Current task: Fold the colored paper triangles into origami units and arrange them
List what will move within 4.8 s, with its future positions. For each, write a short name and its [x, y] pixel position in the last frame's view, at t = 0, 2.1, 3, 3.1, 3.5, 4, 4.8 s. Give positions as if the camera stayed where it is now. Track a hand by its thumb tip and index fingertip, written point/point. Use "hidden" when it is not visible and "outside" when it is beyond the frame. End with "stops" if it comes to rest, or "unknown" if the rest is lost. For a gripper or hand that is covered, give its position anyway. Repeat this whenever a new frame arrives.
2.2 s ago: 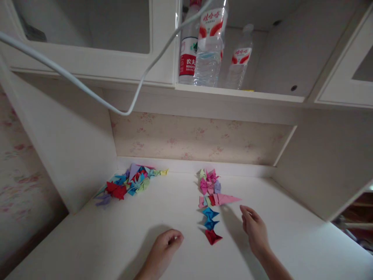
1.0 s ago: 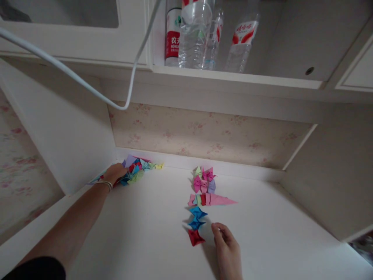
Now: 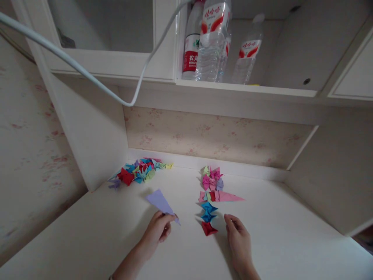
purple paper triangle: [160, 202] [180, 213] [236, 191] [235, 194] [234, 199] [231, 198] [231, 198]
left hand: [174, 217]/[175, 218] [171, 213]/[169, 220] [231, 188]/[231, 190] [232, 190]/[232, 191] [226, 193]/[226, 190] [208, 186]/[207, 187] [171, 215]/[160, 221]
right hand: [224, 214]/[224, 218] [223, 214]/[221, 217] [217, 220]/[214, 227] [217, 219]/[214, 227] [216, 220]/[213, 228] [216, 221]/[214, 229] [215, 223]/[214, 228]

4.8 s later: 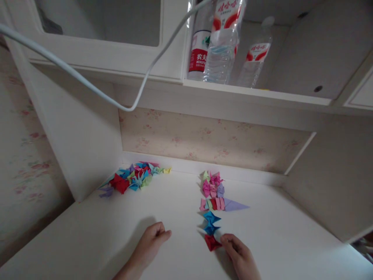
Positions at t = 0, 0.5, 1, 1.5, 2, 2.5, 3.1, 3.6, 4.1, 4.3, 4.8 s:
light blue origami crane: [137, 182] [137, 182] [137, 182] [137, 182] [137, 182] [137, 182] [138, 180] [142, 175] [177, 212] [181, 226] [179, 234]
left hand: [172, 230]/[160, 237] [169, 231]/[160, 237] [169, 237]/[163, 242] stops
right hand: [221, 237]/[219, 242] [163, 196]/[160, 200] [168, 254]/[164, 258] [214, 261]/[209, 250] [215, 252]/[210, 244] [184, 233]/[180, 236] [135, 178]/[138, 176] [146, 176]/[145, 176] [184, 207]/[183, 213] [189, 220]/[187, 228] [181, 234]/[180, 224]

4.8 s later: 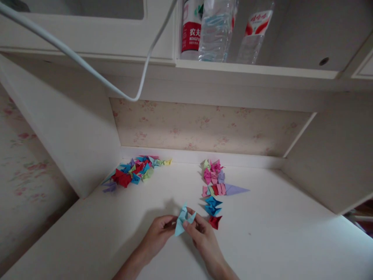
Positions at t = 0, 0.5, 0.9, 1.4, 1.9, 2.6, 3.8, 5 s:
light blue origami crane: [184, 220] [181, 224] [180, 223] [182, 219] [183, 216] [191, 214] hidden [226, 168]
left hand: [184, 224]/[187, 226] [184, 226]/[189, 226] [184, 225]/[188, 222] [183, 224]/[187, 222] [182, 220]/[185, 221] [181, 218]/[181, 225] [184, 217]/[181, 229] [183, 227]/[185, 235]
right hand: [185, 220]/[184, 210] [183, 224]/[181, 224] [183, 224]/[182, 229] [186, 219]/[182, 219] [190, 215]/[186, 218] [197, 210]/[194, 217] unknown

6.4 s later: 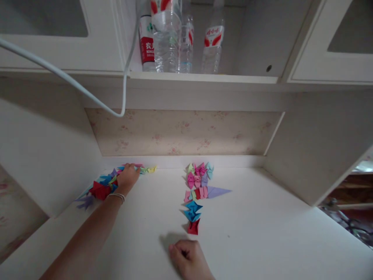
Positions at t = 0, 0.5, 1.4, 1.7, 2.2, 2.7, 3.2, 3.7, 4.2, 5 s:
light blue origami crane: hidden hidden [172, 233] [172, 235] [175, 233] [175, 235] [175, 235] [173, 240] [177, 239] [173, 242]
left hand: [139, 168]/[135, 167] [138, 167]/[139, 169] [166, 230]/[169, 230] [167, 230]/[170, 232] [167, 231]/[173, 230] [168, 233]/[172, 235] [172, 243]/[173, 230] [171, 240]/[174, 236] [172, 239]/[175, 236] [168, 235]/[172, 231]
right hand: [170, 245]/[182, 264] [171, 243]/[179, 266] [179, 233]/[176, 220] [176, 241]/[171, 229] [179, 235]/[177, 226] [178, 237]/[176, 228] [178, 237]/[175, 229] [177, 239]/[173, 233] [180, 236]/[177, 231] [176, 242]/[176, 232]

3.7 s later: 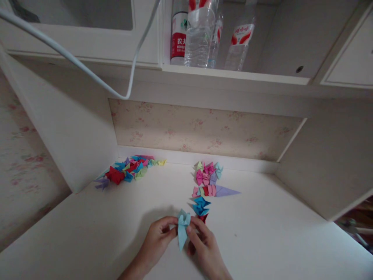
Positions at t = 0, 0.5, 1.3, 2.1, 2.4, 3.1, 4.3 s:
light blue origami crane: [184, 228] [187, 227] [183, 230] [184, 231] [181, 229] [187, 189] [225, 178]
left hand: [182, 227]/[184, 225] [184, 226]/[185, 224] [180, 222]/[182, 219] [179, 220]/[181, 226] [176, 221]/[179, 225] [180, 190]/[178, 189] [227, 175]/[224, 174]
right hand: [188, 227]/[183, 221] [192, 224]/[187, 220] [187, 230]/[186, 221] [189, 227]/[187, 219] [190, 224]/[187, 219] [184, 226]/[180, 239] [186, 231]/[181, 241]

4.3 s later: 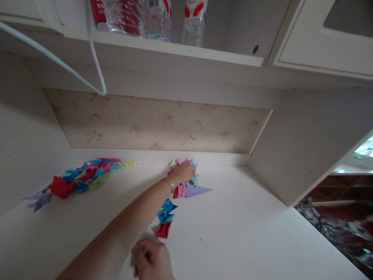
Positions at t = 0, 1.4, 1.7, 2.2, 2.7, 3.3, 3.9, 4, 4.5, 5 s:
left hand: [196, 174]/[195, 172] [117, 242]/[103, 248] [117, 243]/[102, 250] [117, 243]/[101, 250] [116, 240]/[100, 247] [117, 239]/[101, 246] stops
right hand: [139, 249]/[130, 264] [129, 252]/[125, 267] [131, 249]/[129, 261] [134, 247]/[133, 257] [132, 252]/[141, 272] [133, 247]/[140, 263] [133, 240]/[137, 255] [131, 241]/[136, 252] [132, 247]/[135, 252] [132, 250]/[133, 258]

